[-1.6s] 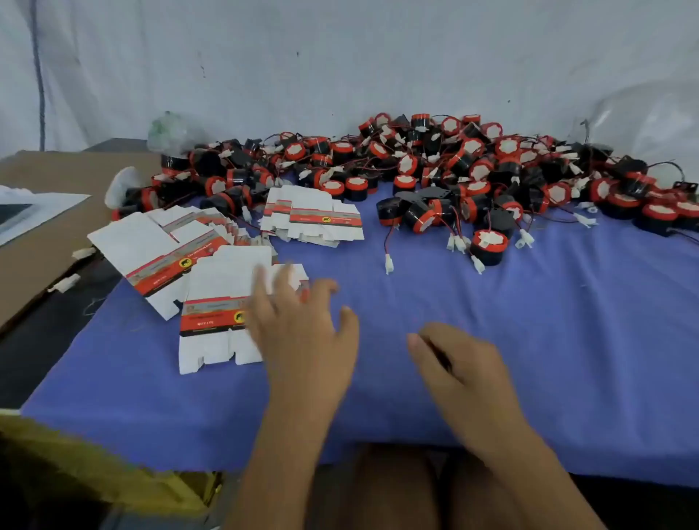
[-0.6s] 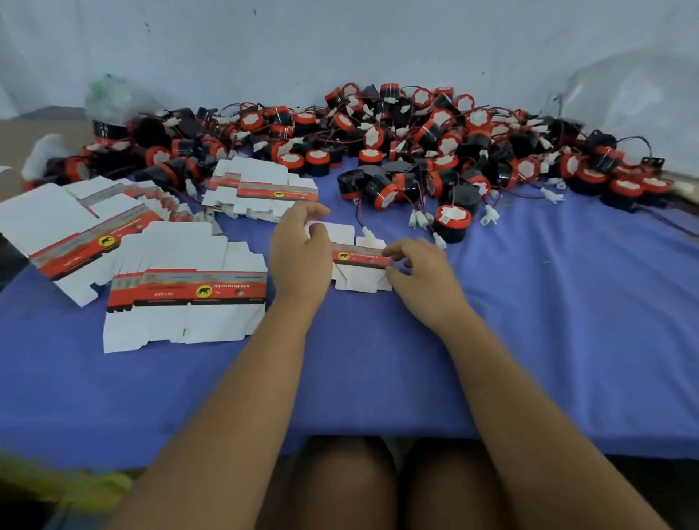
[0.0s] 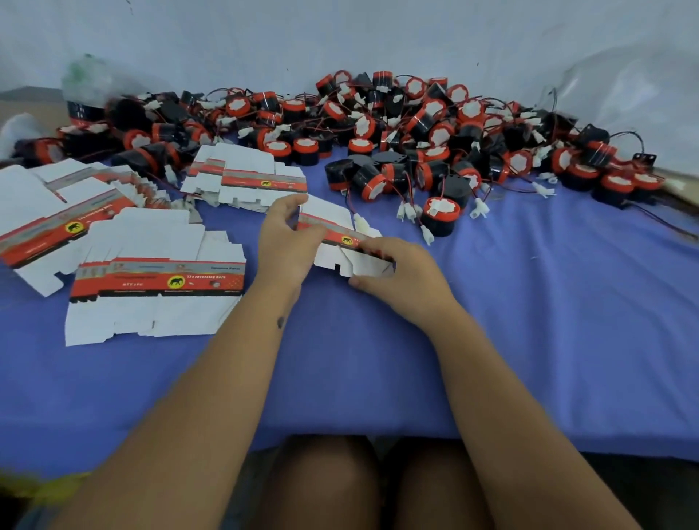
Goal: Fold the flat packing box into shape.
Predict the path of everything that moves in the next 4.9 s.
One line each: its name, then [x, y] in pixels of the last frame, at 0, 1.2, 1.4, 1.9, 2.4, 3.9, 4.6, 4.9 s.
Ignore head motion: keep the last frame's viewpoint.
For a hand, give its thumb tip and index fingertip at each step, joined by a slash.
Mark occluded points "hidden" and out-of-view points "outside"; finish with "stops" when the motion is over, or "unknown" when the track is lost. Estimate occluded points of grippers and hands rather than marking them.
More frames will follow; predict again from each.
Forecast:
red and white packing box: [342, 238] [377, 219] [380, 219] [330, 240] [365, 225] [360, 228] [354, 236] [354, 247]
left hand: [319, 225]/[307, 196] [363, 227]/[353, 192] [358, 229]/[355, 192] [302, 212]/[318, 203] [346, 195]/[355, 187] [336, 205]/[346, 180] [327, 210]/[341, 183] [331, 217]/[352, 213]
right hand: [352, 278]/[351, 242] [380, 228]/[415, 188] [385, 234]/[417, 189] [341, 293]/[350, 216] [368, 225]/[381, 200] [367, 205]/[363, 187] [371, 231]/[363, 194] [376, 225]/[361, 220]

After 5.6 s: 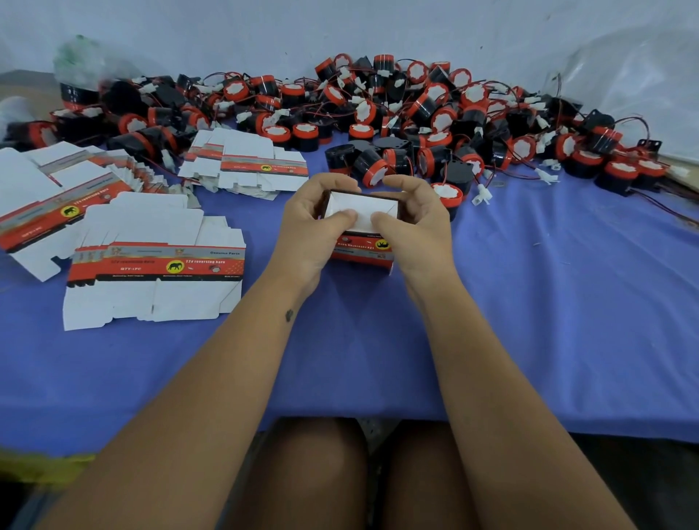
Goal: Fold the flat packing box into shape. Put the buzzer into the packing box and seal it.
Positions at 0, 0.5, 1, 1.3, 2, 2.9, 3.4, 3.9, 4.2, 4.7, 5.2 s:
red and white packing box: [362, 228] [366, 223] [364, 195] [355, 209] [361, 191] [350, 203] [363, 197] [366, 187] [367, 186] [365, 198] [373, 211]
red and black buzzer: [448, 199] [448, 199] [448, 199] [448, 199] [448, 199] [404, 208] [417, 168] [366, 195] [364, 199] [361, 216] [358, 212]
left hand: [352, 216]/[358, 186] [351, 222]/[358, 177] [368, 232]/[322, 152] [334, 217]/[325, 174] [337, 205]/[348, 188] [318, 191]/[319, 176] [343, 171]/[345, 177] [340, 166]/[355, 169] [340, 171]/[355, 166] [359, 200]/[354, 177] [358, 203]/[355, 174]
right hand: [376, 219]/[381, 181] [395, 195]/[373, 195] [387, 238]/[376, 190] [395, 239]/[377, 212] [355, 233]/[356, 240] [393, 218]/[413, 194] [399, 179]/[442, 138] [353, 203]/[374, 173] [357, 203]/[375, 197] [378, 196]/[382, 216] [425, 169]/[426, 156]

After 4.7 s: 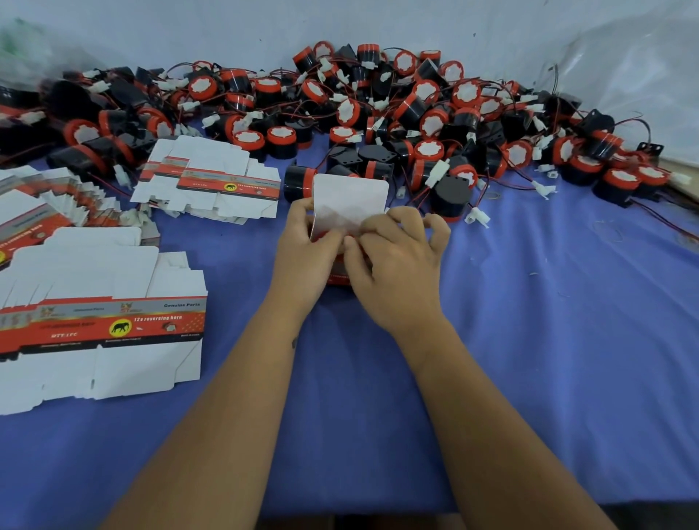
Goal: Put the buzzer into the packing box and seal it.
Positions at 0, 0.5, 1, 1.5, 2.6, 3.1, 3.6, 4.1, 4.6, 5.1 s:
red and white packing box: [345, 227] [354, 241] [355, 244] [357, 203] [352, 230] [349, 230] [350, 227] [353, 230] [350, 237] [352, 252]
red and black buzzer: [341, 249] [338, 243] [336, 239] hidden [337, 240] [337, 239] [334, 235] [335, 238] [337, 242] hidden
left hand: [338, 230]/[333, 204] [337, 233]/[334, 199] [353, 219]/[342, 195] [347, 210]/[363, 237] [338, 232]/[336, 195] [339, 230]/[335, 194] [345, 224]/[336, 194] [348, 229]/[334, 195] [320, 222]/[339, 204] [337, 232]/[341, 223]
right hand: [358, 231]/[364, 250] [412, 198]/[413, 181] [370, 204]/[341, 220] [329, 217]/[318, 235] [378, 232]/[374, 216] [373, 242]/[349, 221] [365, 242]/[371, 193] [374, 233]/[368, 214] [371, 233]/[372, 206] [378, 240]/[361, 222]

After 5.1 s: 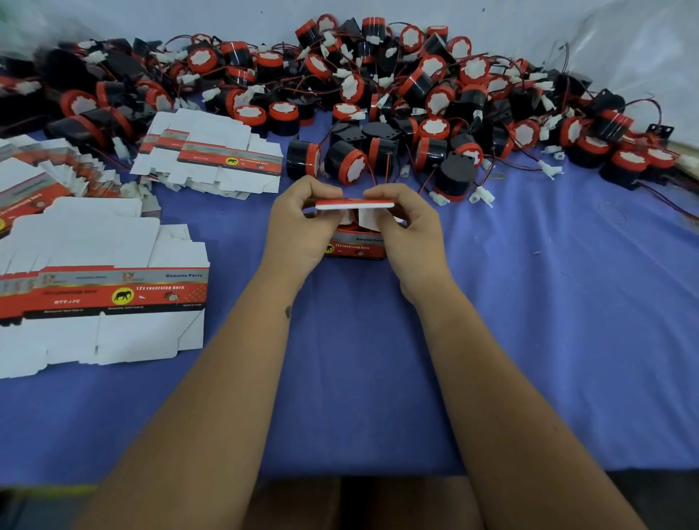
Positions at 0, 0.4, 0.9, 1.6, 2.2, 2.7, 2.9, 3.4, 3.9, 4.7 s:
red and white packing box: [355, 227] [353, 230] [340, 217] [345, 218] stops
left hand: [340, 207]/[345, 197] [334, 215]/[348, 198] [321, 225]/[337, 188] [327, 209]/[334, 185] [326, 209]/[334, 186] [327, 212]/[338, 185] [335, 228]/[334, 185] [326, 218]/[329, 191] [323, 213]/[330, 189] [337, 228]/[327, 208]
right hand: [382, 216]/[365, 196] [396, 241]/[366, 205] [352, 231]/[359, 196] [360, 213]/[363, 186] [366, 217]/[369, 195] [370, 217]/[373, 207] [372, 215]/[375, 208] [371, 211]/[372, 205] [386, 216]/[378, 200] [366, 238]/[380, 229]

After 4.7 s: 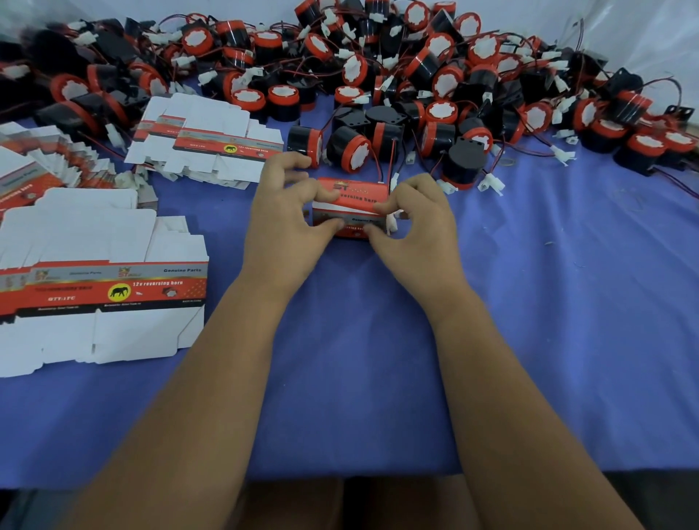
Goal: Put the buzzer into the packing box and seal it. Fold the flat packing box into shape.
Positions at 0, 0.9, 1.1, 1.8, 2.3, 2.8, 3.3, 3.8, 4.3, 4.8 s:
red and white packing box: [351, 208] [349, 211] [431, 172] [576, 227] stops
red and white packing box: [228, 145] [228, 145] [228, 145] [228, 145] [228, 145] [238, 151] [303, 160] [319, 182] [337, 176] [310, 185]
stack of flat packing boxes: [96, 285] [96, 285] [96, 285] [96, 285] [96, 285] outside [9, 287] stops
left hand: [341, 219]/[331, 198] [321, 202]/[331, 159] [322, 195]/[326, 163] [301, 215]/[327, 204] [268, 196]/[249, 147] [228, 180]/[230, 147] [314, 175]/[314, 163] [322, 217]/[326, 155] [335, 217]/[334, 143] [284, 178]/[299, 157]
right hand: [372, 228]/[385, 219] [347, 234]/[352, 184] [421, 192]/[447, 153] [360, 213]/[374, 162] [338, 213]/[344, 189] [349, 211]/[353, 190] [370, 190]/[383, 149] [366, 203]/[371, 207] [357, 187]/[377, 156] [326, 236]/[332, 170]

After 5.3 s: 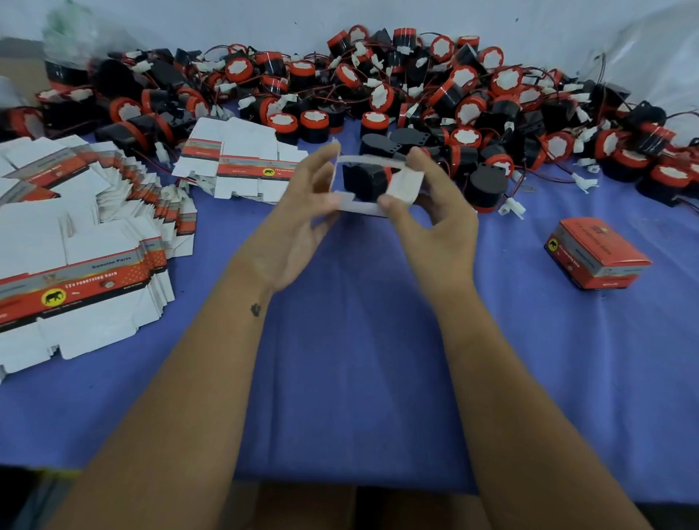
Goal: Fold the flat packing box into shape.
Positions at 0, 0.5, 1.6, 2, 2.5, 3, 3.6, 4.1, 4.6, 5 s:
red and white packing box: [374, 185] [370, 192] [373, 203] [373, 206] [371, 220] [371, 220] [371, 207] [298, 164] [305, 167] [309, 173]
red and black buzzer: [366, 180] [366, 180] [366, 180] [366, 180] [366, 180] [366, 180] [366, 180] [366, 180] [363, 182] [347, 221]
left hand: [347, 201]/[347, 153] [340, 175]/[353, 173] [332, 172]/[362, 160] [342, 194]/[357, 168] [340, 190]/[363, 186] [353, 209]/[367, 175] [349, 183]/[337, 151] [322, 187]/[288, 174] [326, 188]/[293, 175] [333, 194]/[295, 177]
right hand: [384, 201]/[410, 156] [380, 189]/[407, 140] [396, 212]/[393, 167] [401, 180]/[381, 167] [390, 203]/[382, 190] [379, 214]/[383, 185] [398, 204]/[395, 194] [374, 213]/[387, 173] [353, 199]/[374, 181] [337, 241]/[351, 207]

